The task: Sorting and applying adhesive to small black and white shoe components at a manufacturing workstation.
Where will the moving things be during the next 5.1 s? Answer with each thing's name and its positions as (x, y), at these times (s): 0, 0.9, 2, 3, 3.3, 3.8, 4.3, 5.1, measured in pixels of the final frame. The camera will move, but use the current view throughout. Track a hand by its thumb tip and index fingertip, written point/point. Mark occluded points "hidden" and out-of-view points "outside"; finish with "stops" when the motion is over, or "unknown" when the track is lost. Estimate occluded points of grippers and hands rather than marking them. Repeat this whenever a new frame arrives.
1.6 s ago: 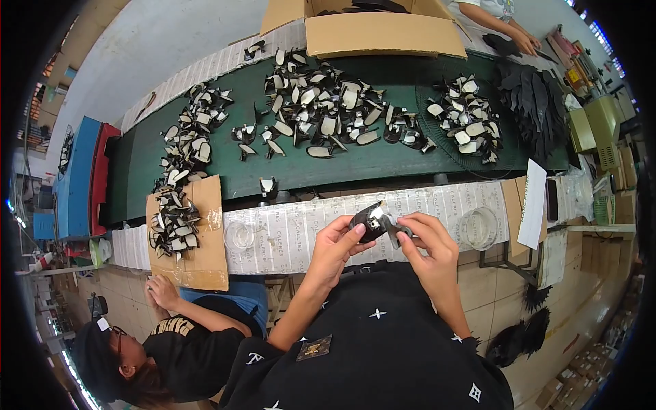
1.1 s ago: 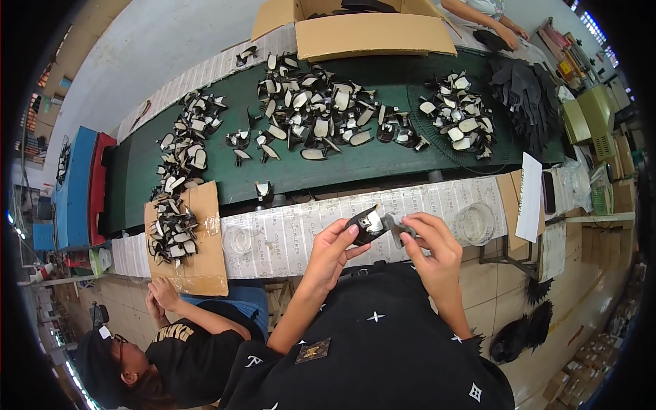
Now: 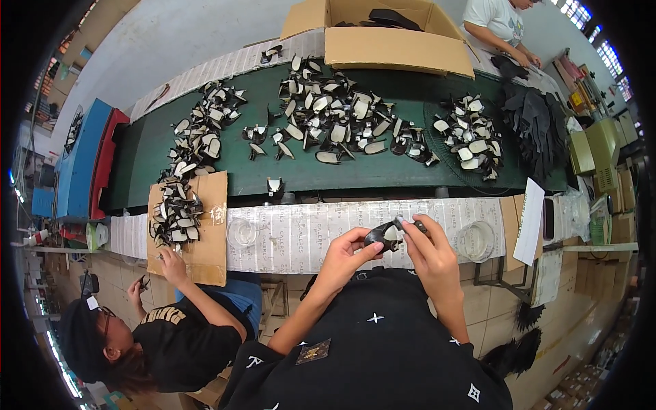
small gray hand tool: (408, 225) (429, 225) (425, 237) (426, 233) (415, 221) (395, 217) (392, 218) (398, 222)
black and white shoe heel: (275, 188) (275, 188) (275, 188) (281, 175) (332, 195) (365, 203) (371, 210) (374, 216)
left hand: (379, 245)/(380, 237) (378, 230)/(383, 223) (435, 152)/(435, 135) (277, 176)/(274, 175) (320, 204)/(316, 197) (357, 213)/(360, 206) (364, 220)/(368, 212) (363, 223)/(369, 211)
right hand: (410, 238)/(410, 224) (447, 219)/(437, 209) (433, 234)/(430, 227) (435, 230)/(432, 224) (427, 227)/(426, 219) (404, 227)/(407, 214) (397, 230)/(399, 216) (407, 228)/(408, 213)

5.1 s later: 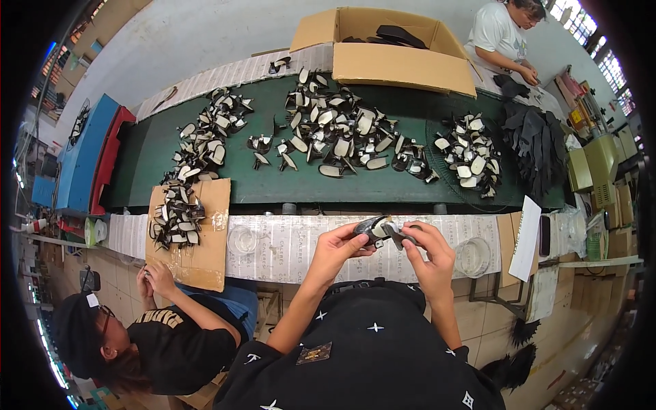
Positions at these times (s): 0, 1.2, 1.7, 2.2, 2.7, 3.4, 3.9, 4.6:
small gray hand tool: (398, 237) (388, 240) (380, 230) (388, 226) (384, 228) (395, 220) (398, 220) (402, 239)
black and white shoe heel: (374, 230) (361, 231) (347, 231) (357, 229) (367, 229) (374, 229) (375, 229) (379, 227)
left hand: (364, 236)/(369, 225) (349, 235)/(358, 233) (343, 235)/(350, 233) (346, 232)/(353, 234) (357, 237)/(359, 236) (363, 238)/(364, 239) stops
right hand: (406, 242)/(408, 228) (400, 246)/(402, 230) (388, 241)/(389, 228) (396, 239)/(399, 225) (394, 237)/(394, 223) (401, 231)/(401, 217) (407, 232)/(408, 218) (418, 233)/(410, 226)

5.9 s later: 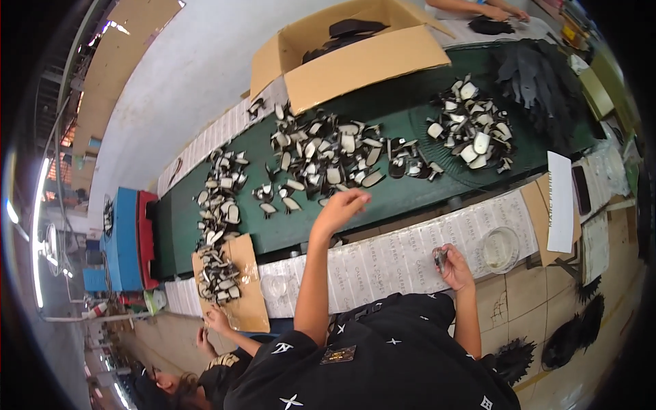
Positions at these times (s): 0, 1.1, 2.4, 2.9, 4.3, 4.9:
black and white shoe heel: hidden (342, 247) hidden hidden (356, 223) (381, 254)
left hand: (366, 200)/(369, 198) (345, 245)/(340, 244) (366, 228)/(357, 229) (371, 229)/(362, 229) (360, 236)/(356, 233) (379, 258)/(384, 250)

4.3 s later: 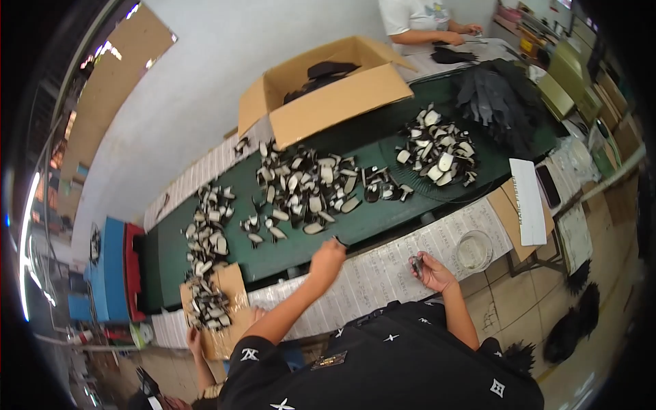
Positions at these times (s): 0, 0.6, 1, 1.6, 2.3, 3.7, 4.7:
small gray hand tool: (417, 265) (420, 264) (414, 263) (370, 283) (381, 277) (376, 283) (481, 249)
black and white shoe heel: (339, 244) (365, 270) (368, 271) (357, 277) stops
left hand: (344, 255)/(340, 254) (363, 274)/(367, 266) (365, 280)/(360, 266) (352, 287)/(351, 280) (356, 287)/(355, 280) (353, 283)/(354, 281) (344, 281)/(347, 282)
right hand: (425, 256)/(418, 256) (428, 257)/(423, 256) (422, 257)/(416, 253) (378, 286)/(374, 275) (390, 277)/(388, 265) (382, 283)/(378, 269) (487, 251)/(488, 244)

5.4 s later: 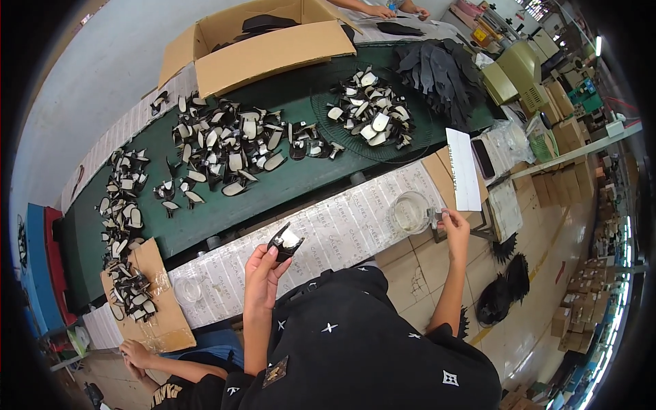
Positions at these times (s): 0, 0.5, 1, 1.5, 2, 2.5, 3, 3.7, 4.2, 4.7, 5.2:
small gray hand tool: (436, 218) (440, 223) (436, 226) (455, 214) (428, 209) (341, 235) (322, 232) (340, 224) (323, 237) (320, 238) (380, 203)
black and white shoe heel: (285, 242) (288, 243) (290, 243) (295, 245) (311, 241) (314, 240) (309, 239) (307, 236) (305, 236) (303, 237) (284, 270)
left hand: (271, 248)/(274, 250) (274, 248)/(277, 250) (277, 249)/(279, 250) (281, 250)/(283, 251) (298, 250)/(302, 239) (305, 251)/(302, 243) (305, 249)/(302, 241) (295, 245)/(295, 241) (293, 245)/(295, 240) (293, 246)/(295, 240) (284, 276)/(285, 254)
right hand: (444, 214)/(442, 211) (448, 221)/(447, 217) (443, 230)/(443, 223) (456, 224)/(459, 214) (438, 216)/(440, 207) (361, 236)/(355, 223) (335, 243)/(326, 231) (353, 225)/(350, 210) (333, 236)/(328, 221) (332, 233)/(325, 223) (398, 201)/(383, 191)

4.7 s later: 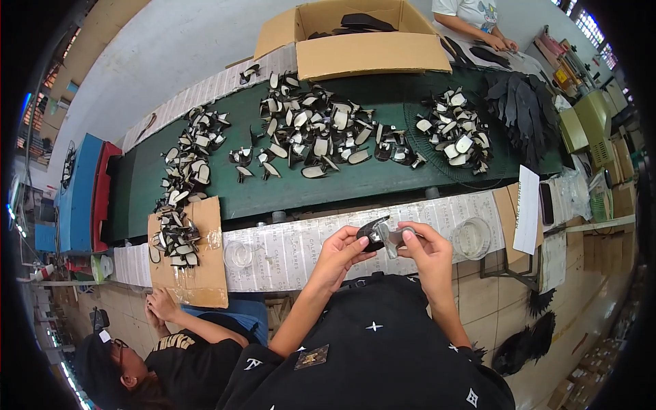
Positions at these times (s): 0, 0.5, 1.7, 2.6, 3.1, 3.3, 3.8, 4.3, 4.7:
small gray hand tool: (393, 238) (453, 219) (393, 239) (394, 232) (422, 223) (442, 227) (491, 275) (482, 228) (458, 216)
black and white shoe heel: (374, 234) (353, 259) (372, 232) (378, 235) (375, 234) (380, 234) hidden hidden hidden
black and white shoe heel: (359, 156) (359, 156) (359, 156) (359, 156) (359, 156) (359, 156) (359, 156) (361, 174) (386, 216)
left hand: (363, 239)/(365, 234) (353, 263)/(358, 244) (362, 234)/(364, 233) (371, 244)/(367, 238) (365, 241)/(363, 237) (369, 236)/(371, 232) (437, 151)/(432, 130) (360, 183)/(362, 175) (369, 235)/(367, 224)
right hand: (406, 236)/(401, 225) (470, 221)/(458, 209) (404, 243)/(403, 225) (403, 241)/(403, 225) (437, 227)/(435, 213) (455, 231)/(454, 220) (500, 280)/(501, 268) (497, 229)/(494, 219) (469, 213)/(464, 207)

